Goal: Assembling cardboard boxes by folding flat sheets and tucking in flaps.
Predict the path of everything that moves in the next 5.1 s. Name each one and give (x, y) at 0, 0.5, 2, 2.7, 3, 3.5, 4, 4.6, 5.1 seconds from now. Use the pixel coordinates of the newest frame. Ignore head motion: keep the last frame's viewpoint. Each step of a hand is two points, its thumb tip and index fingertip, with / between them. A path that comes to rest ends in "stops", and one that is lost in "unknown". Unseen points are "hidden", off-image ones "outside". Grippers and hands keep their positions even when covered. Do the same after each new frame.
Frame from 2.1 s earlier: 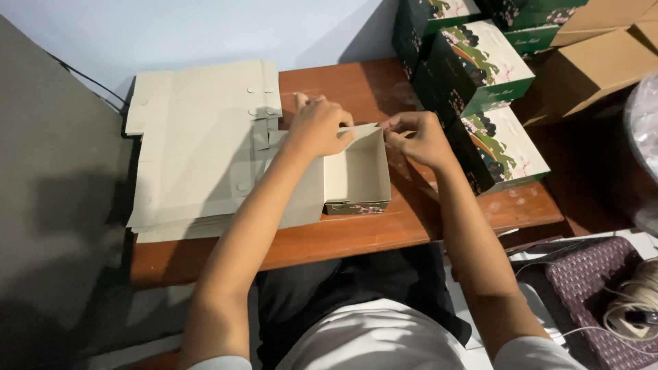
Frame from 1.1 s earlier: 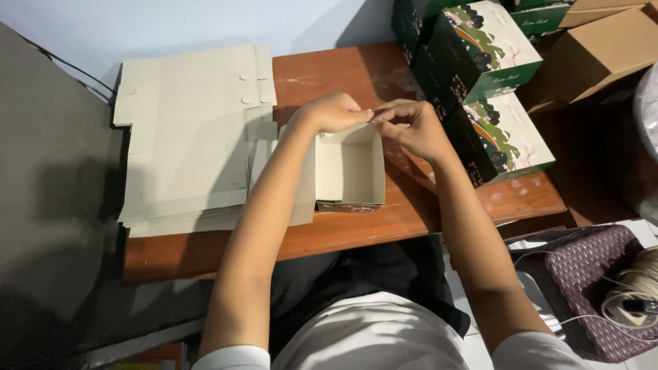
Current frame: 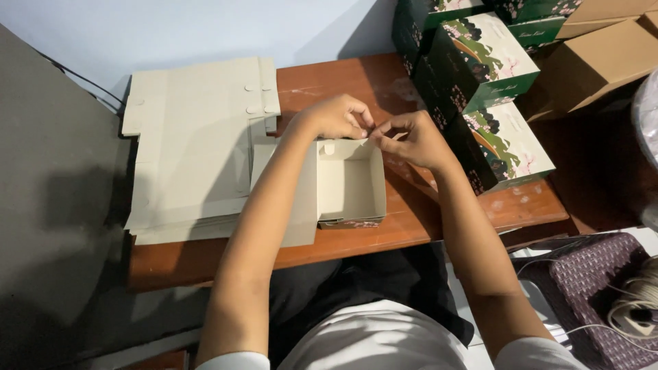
left hand: (363, 137)/(372, 129) (364, 153)/(366, 138) (355, 147)/(354, 141) (358, 148)/(355, 145) (351, 148)/(349, 145) (357, 150)/(358, 144) (364, 148)/(358, 150) (366, 147)/(362, 149) (379, 146)/(386, 141)
right hand: (375, 142)/(372, 137) (374, 142)/(373, 138) (371, 149)/(374, 140) (367, 153)/(375, 147) (367, 153)/(372, 148) (371, 154)/(377, 151) (372, 151)/(377, 148) (385, 155)/(382, 148) (391, 151)/(395, 148)

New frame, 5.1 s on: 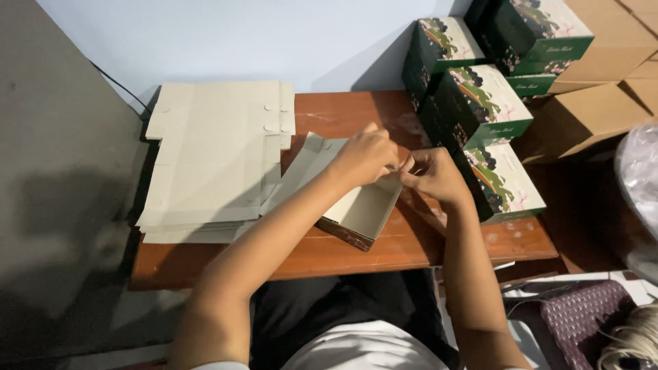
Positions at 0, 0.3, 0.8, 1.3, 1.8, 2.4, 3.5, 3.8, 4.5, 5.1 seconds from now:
green printed cardboard box with hinged lid: (355, 201) (364, 162) (362, 151) (361, 165) (362, 171) (362, 158) (346, 151) (342, 150) stops
left hand: (385, 172)/(392, 167) (334, 121)/(321, 126) (342, 148)/(327, 136) (334, 145)/(336, 135) (327, 176)/(335, 150) (368, 113)/(374, 91) (394, 135)/(384, 126) (388, 135)/(387, 125) (383, 135)/(386, 132) (382, 138)/(384, 132)
right hand: (397, 177)/(401, 175) (414, 170)/(417, 172) (392, 133)/(402, 136) (390, 140)/(390, 130) (411, 172)/(386, 143) (404, 121)/(400, 132) (397, 131)/(397, 127) (409, 128)/(399, 127) (394, 133)/(393, 134) (393, 133)/(396, 133)

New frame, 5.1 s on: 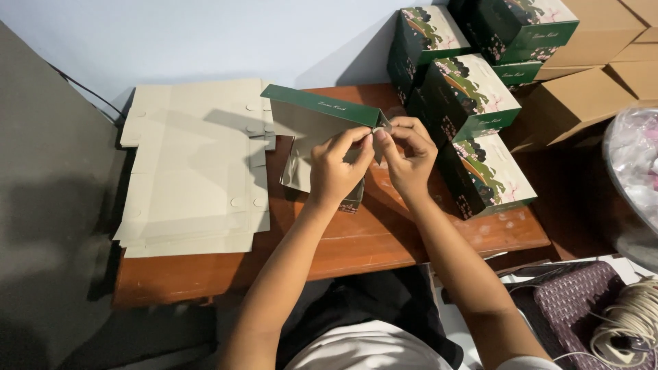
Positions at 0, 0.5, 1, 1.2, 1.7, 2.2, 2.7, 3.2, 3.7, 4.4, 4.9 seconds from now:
left hand: (369, 136)/(370, 131) (368, 137)/(369, 134) (372, 140)/(371, 141) (376, 142)/(373, 142) (374, 141)/(376, 140) (374, 138)/(374, 135) (385, 144)/(378, 140) (341, 126)/(332, 129) (272, 106)/(287, 106) (267, 106)/(282, 96) (290, 117)/(290, 102)
right hand: (380, 131)/(384, 129) (380, 133)/(384, 133) (378, 136)/(383, 135) (379, 136)/(384, 135) (378, 136)/(379, 135) (375, 137)/(376, 133) (371, 143)/(386, 118) (366, 148)/(382, 109) (366, 144)/(380, 105) (365, 147)/(379, 108) (365, 146)/(376, 109)

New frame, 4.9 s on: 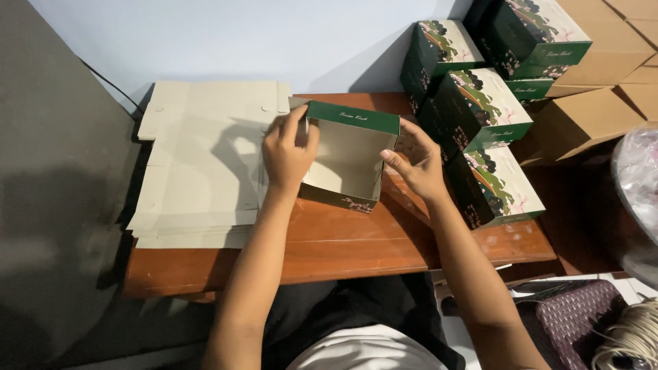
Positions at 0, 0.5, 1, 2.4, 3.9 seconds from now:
green printed cardboard box with hinged lid: (345, 158) (350, 154) (369, 153) (375, 154) (378, 153)
left hand: (306, 120)/(308, 106) (311, 119)/(304, 111) (336, 143)/(322, 129) (337, 136)/(329, 142) (340, 138)/(335, 144)
right hand: (377, 153)/(390, 117) (388, 139)/(398, 108) (360, 154)/(365, 150) (341, 144)/(342, 138) (349, 143)/(349, 140)

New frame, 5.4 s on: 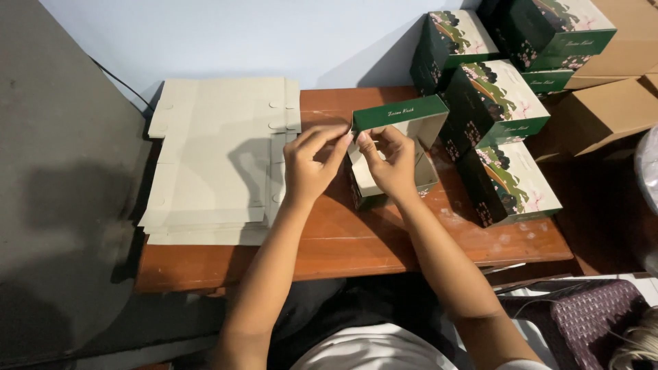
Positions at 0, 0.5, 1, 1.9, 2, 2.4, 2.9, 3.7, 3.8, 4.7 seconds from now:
green printed cardboard box with hinged lid: (394, 151) (390, 157) (369, 155) (362, 159) (362, 158) (358, 160) (357, 156) (365, 156) (365, 159) (364, 172)
left hand: (351, 134)/(347, 131) (350, 127)/(350, 121) (333, 119)/(327, 98) (323, 121)/(322, 123) (317, 122)/(316, 125) (316, 133)/(324, 116) (314, 131)/(319, 124) (323, 135)/(323, 125) (320, 141)/(327, 128) (336, 205)/(340, 160)
right hand: (360, 135)/(362, 139) (356, 133)/(356, 134) (405, 130)/(448, 111) (409, 135)/(401, 116) (406, 134)/(399, 115) (402, 138)/(393, 119) (392, 144)/(401, 131) (400, 142)/(401, 129) (402, 145)/(401, 133) (377, 201)/(377, 158)

